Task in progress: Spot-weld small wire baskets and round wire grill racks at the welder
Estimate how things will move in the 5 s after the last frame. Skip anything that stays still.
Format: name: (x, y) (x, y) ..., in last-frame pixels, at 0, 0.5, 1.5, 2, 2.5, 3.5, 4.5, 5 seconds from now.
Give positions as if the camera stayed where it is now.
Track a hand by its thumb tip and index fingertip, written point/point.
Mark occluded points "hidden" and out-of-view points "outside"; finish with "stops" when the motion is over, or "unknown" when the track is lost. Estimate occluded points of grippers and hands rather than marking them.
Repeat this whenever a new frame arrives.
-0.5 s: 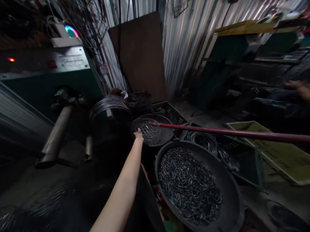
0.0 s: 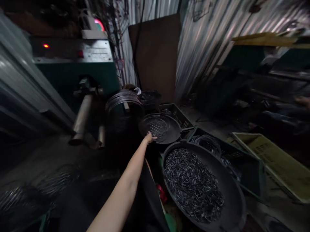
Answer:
long red pole: hidden hidden (23, 162) (72, 166) (57, 156) (42, 148) (37, 145) (64, 155)
round wire grill rack: (157, 128) (103, 165) hidden hidden hidden hidden hidden hidden
left hand: (160, 134)/(152, 130) (60, 212)/(82, 180) (50, 177)/(52, 175) (48, 179)/(49, 179) (47, 179)/(48, 178) (50, 176)/(53, 175) (51, 176)/(52, 176) (50, 176)/(50, 177)

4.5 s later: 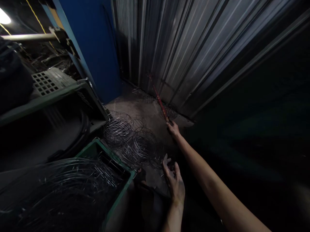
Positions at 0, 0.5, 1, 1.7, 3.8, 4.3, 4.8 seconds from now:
long red pole: (159, 101) (165, 127) (164, 130) (168, 131) hidden (156, 116) (152, 104)
left hand: (174, 163)/(167, 156) (174, 163)/(166, 156) (175, 163)/(168, 157) (174, 163)/(167, 157) (177, 163)/(173, 157) (179, 164)/(173, 158) (165, 164)/(163, 159)
right hand: (166, 123)/(169, 121) (175, 151)/(176, 148) (175, 157)/(175, 152) (181, 158)/(182, 154) unknown

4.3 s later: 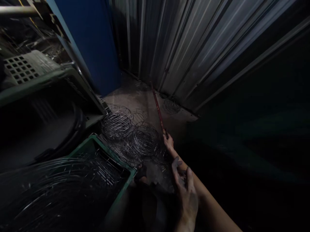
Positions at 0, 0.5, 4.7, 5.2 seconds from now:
long red pole: (158, 110) (155, 96) hidden hidden
left hand: (187, 168)/(179, 159) (171, 168)/(168, 160) unknown
right hand: (164, 135)/(166, 132) (157, 114)/(159, 112) unknown

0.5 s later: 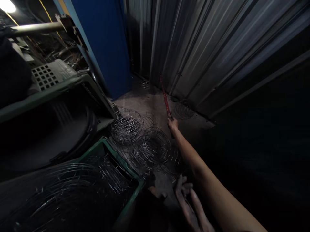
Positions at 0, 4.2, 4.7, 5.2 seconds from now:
long red pole: (166, 101) hidden hidden outside

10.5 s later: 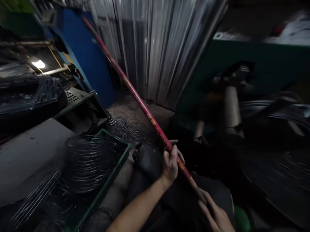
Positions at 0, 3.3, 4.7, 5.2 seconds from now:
long red pole: (145, 111) (141, 108) (151, 112) (153, 112)
left hand: (174, 146)/(177, 142) (146, 126)/(146, 126) stops
right hand: (199, 201)/(193, 189) (144, 118)/(145, 118) (156, 125)/(157, 126) (158, 120)/(158, 122)

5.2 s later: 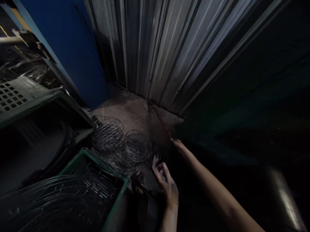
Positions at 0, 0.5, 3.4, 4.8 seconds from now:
long red pole: (163, 124) (154, 122) (142, 107) (135, 105)
left hand: (162, 164)/(156, 159) (167, 165)/(161, 160) (153, 163)/(150, 159) (156, 165)/(151, 162)
right hand: (170, 138)/(170, 139) (163, 145)/(164, 143) (146, 122)/(147, 118) (138, 123)/(140, 119)

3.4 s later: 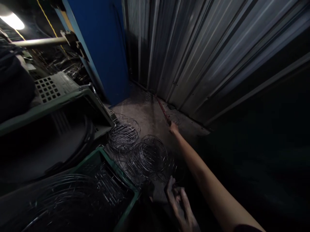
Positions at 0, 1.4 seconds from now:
long red pole: (164, 111) (155, 107)
right hand: (166, 128)/(167, 124) (156, 128)/(158, 123)

